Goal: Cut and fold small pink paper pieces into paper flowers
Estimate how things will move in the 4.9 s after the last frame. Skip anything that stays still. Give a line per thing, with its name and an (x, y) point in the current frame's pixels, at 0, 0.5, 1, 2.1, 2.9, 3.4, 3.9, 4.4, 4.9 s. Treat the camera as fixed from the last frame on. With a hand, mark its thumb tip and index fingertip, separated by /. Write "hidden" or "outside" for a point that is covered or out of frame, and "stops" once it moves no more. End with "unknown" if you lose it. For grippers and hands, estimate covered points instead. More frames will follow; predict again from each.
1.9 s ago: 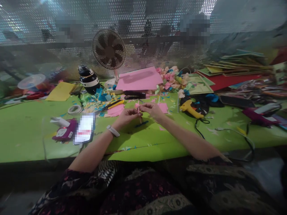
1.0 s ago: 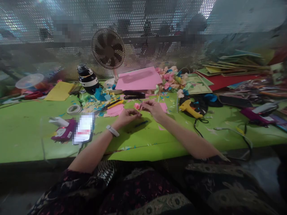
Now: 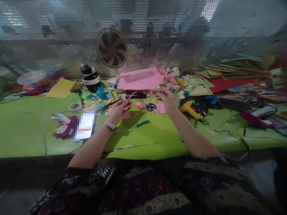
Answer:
thin pink paper strip: (132, 96) (129, 98) (130, 95) (141, 97) (142, 98) (139, 96) stops
blue quilling tool: (143, 124) (143, 124) (143, 116) (142, 108) stops
left hand: (129, 100)/(127, 101) (128, 100)/(127, 100) (129, 100)/(128, 100) (137, 105)/(136, 104) (136, 105)/(135, 106) (136, 104)/(133, 106) (135, 104)/(134, 104) (135, 104)/(133, 106) (135, 104)/(133, 106)
right hand: (157, 92)/(158, 92) (142, 114)/(141, 113) (141, 115)/(143, 116) (140, 108)/(142, 109) (139, 111)/(140, 111) (137, 112)/(137, 110) (138, 109)/(135, 109) stops

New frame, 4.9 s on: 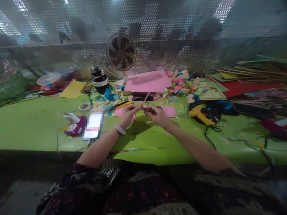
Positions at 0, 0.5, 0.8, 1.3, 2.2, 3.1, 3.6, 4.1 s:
thin pink paper strip: (146, 100) (145, 101) (146, 100) (145, 100) (146, 103) (146, 112) (148, 108) (148, 109)
blue quilling tool: (149, 110) (150, 112) (150, 110) (149, 109) (150, 112) (154, 109) (157, 106) (158, 106)
left hand: (142, 107)/(140, 109) (141, 107)/(140, 108) (142, 107)/(141, 108) (142, 108)/(141, 107) (143, 108)/(141, 109) (142, 111)/(142, 113) (144, 109)/(146, 109) (146, 112)/(146, 111)
right hand: (144, 112)/(143, 110) (143, 114)/(143, 111) (145, 111)/(143, 111) (145, 110)/(144, 111) (144, 112)/(144, 115) (148, 112)/(149, 114) (148, 108)/(149, 109) (149, 106)/(150, 107)

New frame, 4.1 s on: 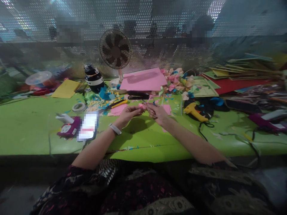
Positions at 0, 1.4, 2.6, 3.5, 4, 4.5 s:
blue quilling tool: (153, 105) (151, 110) stops
right hand: (145, 104)/(146, 106) (142, 109)/(147, 116) (144, 107)/(147, 114) (142, 109)/(145, 115) (142, 110)/(146, 116) (144, 110)/(148, 116)

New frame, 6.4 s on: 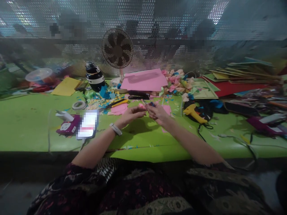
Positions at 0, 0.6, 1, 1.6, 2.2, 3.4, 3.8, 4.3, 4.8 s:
thin pink paper strip: (145, 109) (140, 109) (139, 109) (144, 106) (145, 105) (144, 101) (143, 106) (140, 101) (141, 101)
blue quilling tool: (152, 105) (151, 107) (149, 108) (155, 104) (150, 106) (150, 110) stops
left hand: (145, 113)/(145, 111) (139, 112)/(139, 114) (139, 112)/(137, 115) (141, 109)/(143, 108) (142, 107)/(141, 107) (142, 109)/(142, 108) (143, 109)/(142, 108) (140, 105)/(136, 108) (139, 105)/(137, 106)
right hand: (144, 106)/(148, 107) (141, 107)/(146, 108) (139, 108)/(143, 109) (147, 102)/(149, 105) (148, 100)/(148, 108) (144, 108)/(144, 115) (144, 109)/(144, 117) (141, 110)/(140, 108) (141, 111)/(139, 109)

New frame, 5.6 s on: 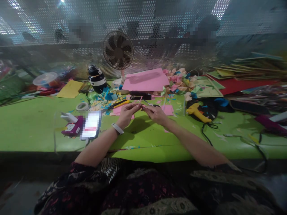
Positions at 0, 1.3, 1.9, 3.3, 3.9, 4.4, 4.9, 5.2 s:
blue quilling tool: (149, 109) (150, 110) (149, 111) (149, 109) (146, 111) (146, 112) (154, 105) (151, 108)
left hand: (140, 105)/(140, 105) (139, 105)/(138, 106) (139, 106)/(136, 108) (140, 106)/(138, 106) (140, 105)/(138, 106) (135, 101)/(133, 103) (139, 104)/(137, 105) (143, 108)/(141, 108)
right hand: (143, 110)/(141, 112) (143, 109)/(142, 109) (142, 111)/(141, 109) (143, 109)/(142, 110) (141, 113)/(141, 109) (141, 114)/(141, 114) (153, 106)/(154, 103) (153, 104)/(152, 102)

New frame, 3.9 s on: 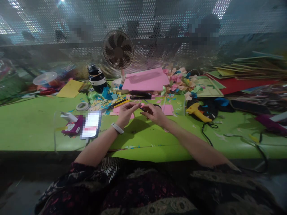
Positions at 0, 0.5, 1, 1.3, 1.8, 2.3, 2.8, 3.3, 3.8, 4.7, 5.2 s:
thin pink paper strip: (140, 105) (136, 100) (138, 104) (140, 107) (143, 108) (143, 109) (143, 110) (143, 110) (144, 110) (141, 111) hidden
blue quilling tool: (146, 110) (146, 112) (154, 104) (151, 108) (150, 109) (151, 108) (148, 111) (148, 111) (149, 112) (147, 113) (149, 109)
left hand: (140, 105)/(138, 106) (135, 101)/(133, 103) (139, 104)/(137, 105) (143, 107)/(141, 108) (144, 110)/(144, 109) (143, 110)/(143, 110) (143, 112)/(144, 111) (143, 112)/(144, 111) (143, 113)/(143, 110) (138, 114)/(140, 111) (135, 110)/(137, 110)
right hand: (141, 113)/(141, 109) (141, 114)/(141, 113) (154, 105)/(154, 103) (154, 104)/(152, 101) (146, 108)/(143, 106) (146, 109)/(145, 106) (145, 111)/(142, 110) (145, 111)/(142, 110) (145, 111)/(142, 111) (144, 113)/(141, 115) (145, 109)/(144, 109)

